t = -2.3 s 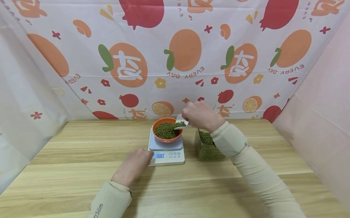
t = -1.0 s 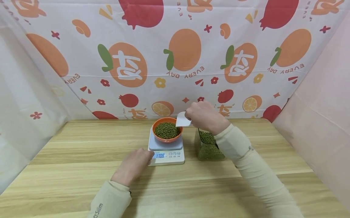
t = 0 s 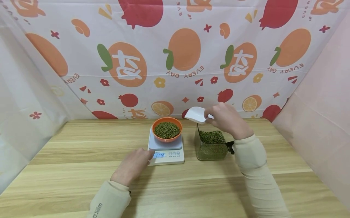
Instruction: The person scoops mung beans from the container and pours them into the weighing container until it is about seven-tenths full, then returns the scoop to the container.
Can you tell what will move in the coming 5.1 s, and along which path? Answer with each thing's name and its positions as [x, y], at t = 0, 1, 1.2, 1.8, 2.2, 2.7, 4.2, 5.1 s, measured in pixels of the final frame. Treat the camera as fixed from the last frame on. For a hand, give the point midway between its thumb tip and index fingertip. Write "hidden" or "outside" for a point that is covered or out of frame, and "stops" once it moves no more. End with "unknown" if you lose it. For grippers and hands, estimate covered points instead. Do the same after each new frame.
white plastic scoop: [196, 115] [206, 119] [208, 119] [210, 119] [212, 121] [212, 122] [215, 133] [219, 139]
right hand: [197, 121] [207, 126] [209, 127] [212, 124] [213, 126] [213, 126] [215, 134] [217, 135]

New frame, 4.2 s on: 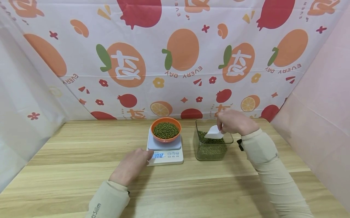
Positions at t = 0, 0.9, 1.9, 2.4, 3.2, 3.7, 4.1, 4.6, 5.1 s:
white plastic scoop: [214, 133] [217, 139] [217, 143] [216, 144] [214, 145] [213, 145] [213, 145] [211, 143] [208, 143]
right hand: [214, 134] [216, 134] [212, 136] [210, 138] [214, 139] [211, 140] [210, 140] [209, 140] [206, 141]

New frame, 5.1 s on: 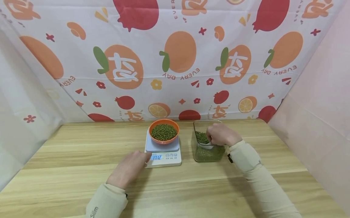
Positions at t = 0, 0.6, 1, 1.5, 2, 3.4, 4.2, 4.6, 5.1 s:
white plastic scoop: [206, 144] [204, 144] [203, 144] [203, 143] [204, 140] hidden [209, 131] [208, 130] [207, 128]

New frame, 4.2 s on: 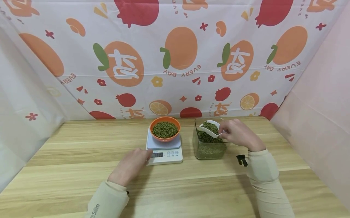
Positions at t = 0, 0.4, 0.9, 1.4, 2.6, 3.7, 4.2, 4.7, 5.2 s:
white plastic scoop: [210, 128] [210, 128] [208, 126] [206, 123] [195, 117] [184, 118] [179, 118] [174, 118] [171, 121]
right hand: [212, 135] [213, 135] [211, 133] [210, 130] [197, 126] [186, 125] [180, 124] [175, 124] [172, 125]

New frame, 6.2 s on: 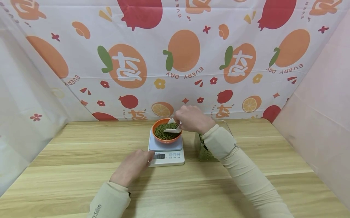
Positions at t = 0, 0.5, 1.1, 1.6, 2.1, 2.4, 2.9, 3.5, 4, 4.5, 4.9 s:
white plastic scoop: [173, 127] [177, 125] [180, 122] [179, 121] [180, 121] [180, 121] [186, 118] [193, 118] [199, 118] [203, 120] [207, 122]
right hand: [170, 126] [175, 123] [182, 118] [181, 116] [181, 117] [180, 118] [186, 119] [193, 122] [200, 123] [204, 125] [207, 127]

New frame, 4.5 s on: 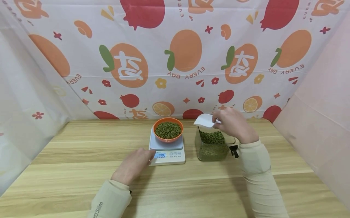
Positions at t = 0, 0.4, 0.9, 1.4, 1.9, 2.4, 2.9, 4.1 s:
white plastic scoop: [205, 121] [208, 122] [210, 124] [210, 126] [209, 127] [209, 130] [209, 132] [209, 135]
right hand: [205, 125] [208, 127] [211, 128] [210, 129] [210, 130] [208, 132] [207, 134] [205, 137]

